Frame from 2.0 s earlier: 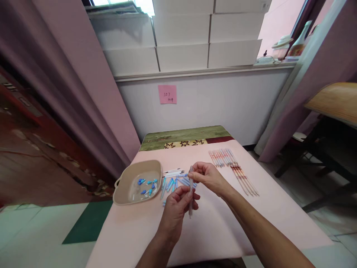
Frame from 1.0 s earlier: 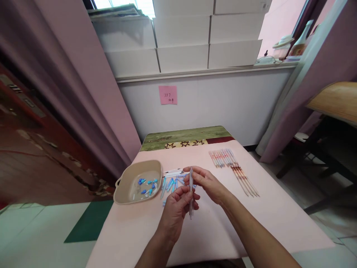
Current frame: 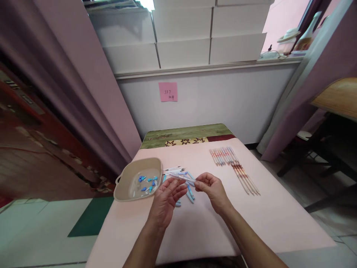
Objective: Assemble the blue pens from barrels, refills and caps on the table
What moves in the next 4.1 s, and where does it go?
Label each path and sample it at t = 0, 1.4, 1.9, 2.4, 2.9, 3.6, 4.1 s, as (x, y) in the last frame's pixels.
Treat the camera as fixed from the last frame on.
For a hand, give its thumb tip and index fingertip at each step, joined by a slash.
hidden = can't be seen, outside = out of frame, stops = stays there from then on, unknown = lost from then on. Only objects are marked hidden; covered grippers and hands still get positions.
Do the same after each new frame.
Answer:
assembled pale blue pen: (184, 179) (190, 191) (231, 149) (236, 155) stops
left hand: (179, 181)/(179, 179) (190, 180)/(188, 184) (190, 188)/(188, 189) (188, 184)/(187, 187) (153, 179)/(150, 178) (146, 175)/(145, 177) (175, 177)/(177, 177)
right hand: (195, 183)/(199, 182) (192, 201)/(194, 202) (232, 151)/(233, 152) (239, 156)/(239, 157) (207, 163)/(207, 163) (192, 179)/(194, 178) (195, 178)/(194, 179)

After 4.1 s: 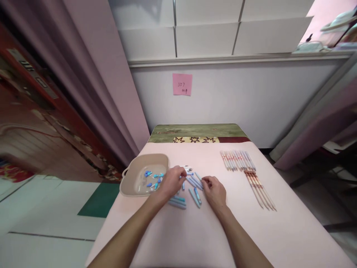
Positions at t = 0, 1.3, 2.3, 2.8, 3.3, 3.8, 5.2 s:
blue upper pen barrel with purple end: hidden (194, 174) (205, 178) (204, 179) (205, 177) (207, 178) (203, 180)
left hand: (183, 178)/(185, 179) (194, 172)/(194, 172) (140, 174)/(141, 174) (146, 179)/(144, 177) (142, 184)/(141, 185) (183, 174)/(184, 175) (187, 178)/(192, 171)
right hand: (204, 181)/(203, 182) (208, 178)/(206, 178) (203, 181)/(203, 178) (202, 181)/(202, 181) (205, 178)/(205, 174) (206, 179)/(207, 178) (204, 183)/(203, 179)

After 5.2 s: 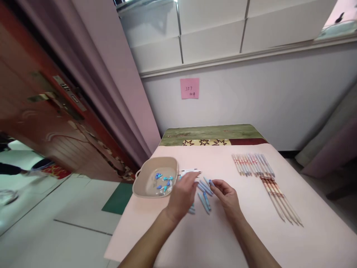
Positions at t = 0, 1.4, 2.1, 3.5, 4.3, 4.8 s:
left hand: (193, 182)/(199, 174) (156, 182)/(156, 181) (208, 175)/(207, 173) (209, 181)/(209, 177) (207, 179)/(205, 179) (185, 163)/(182, 160)

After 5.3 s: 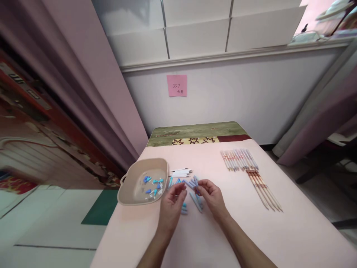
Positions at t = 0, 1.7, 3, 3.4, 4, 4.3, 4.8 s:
blue upper pen barrel with purple end: (196, 182) hidden (202, 176) (204, 173) (207, 173) (207, 173) (198, 179)
left hand: (184, 190)/(184, 184) (177, 191)/(176, 189) (150, 192)/(153, 191) (153, 182)/(154, 181) (181, 190)/(185, 190) (182, 190)/(186, 192) (198, 181)/(198, 177)
right hand: (198, 187)/(198, 185) (206, 219)/(199, 213) (202, 182)/(199, 178) (206, 179)/(203, 175) (207, 180)/(207, 176) (208, 179)/(207, 176) (200, 185)/(202, 184)

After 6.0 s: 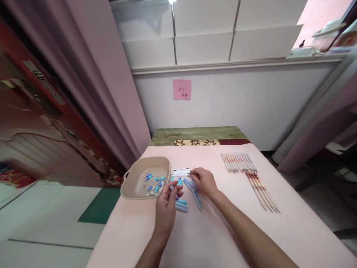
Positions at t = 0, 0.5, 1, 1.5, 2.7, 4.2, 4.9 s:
blue upper pen barrel with purple end: (173, 188) (166, 194) (168, 192) (174, 195) (186, 203) (190, 192) (182, 195)
white pen refill: (183, 173) (176, 175) (202, 163) (200, 174) (206, 182) (196, 192) hidden
light blue lower pen barrel: (200, 182) (200, 182) (200, 182) (200, 182) hidden (215, 191) (214, 197)
left hand: (177, 188)/(178, 183) (170, 195)/(171, 187) (173, 192)/(175, 190) (185, 191)/(183, 191) (199, 201)/(198, 200) (193, 197)/(195, 198) (192, 196)/(188, 195)
right hand: (192, 177)/(190, 178) (179, 177)/(181, 174) (207, 168)/(206, 168) (202, 179)/(204, 182) (208, 177)/(205, 174) (215, 194)/(213, 192) (217, 201)/(213, 199)

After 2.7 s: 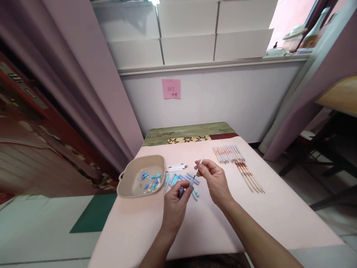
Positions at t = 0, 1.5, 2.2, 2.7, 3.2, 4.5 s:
blue upper pen barrel with purple end: (181, 191) (184, 181) (178, 185) (180, 180) stops
white pen refill: (197, 169) (190, 180) hidden hidden hidden hidden
light blue lower pen barrel: hidden (207, 180) (207, 184) (201, 188) (200, 190) (198, 192)
left hand: (193, 188)/(192, 188) (188, 185)/(189, 186) (186, 184)/(183, 185) (183, 179)/(184, 179) (187, 181)/(186, 180) (187, 181)/(185, 180)
right hand: (199, 165)/(197, 163) (207, 180)/(205, 180) (209, 186)/(206, 185) (202, 190)/(202, 189) (201, 192)/(201, 192) (198, 195)/(200, 193)

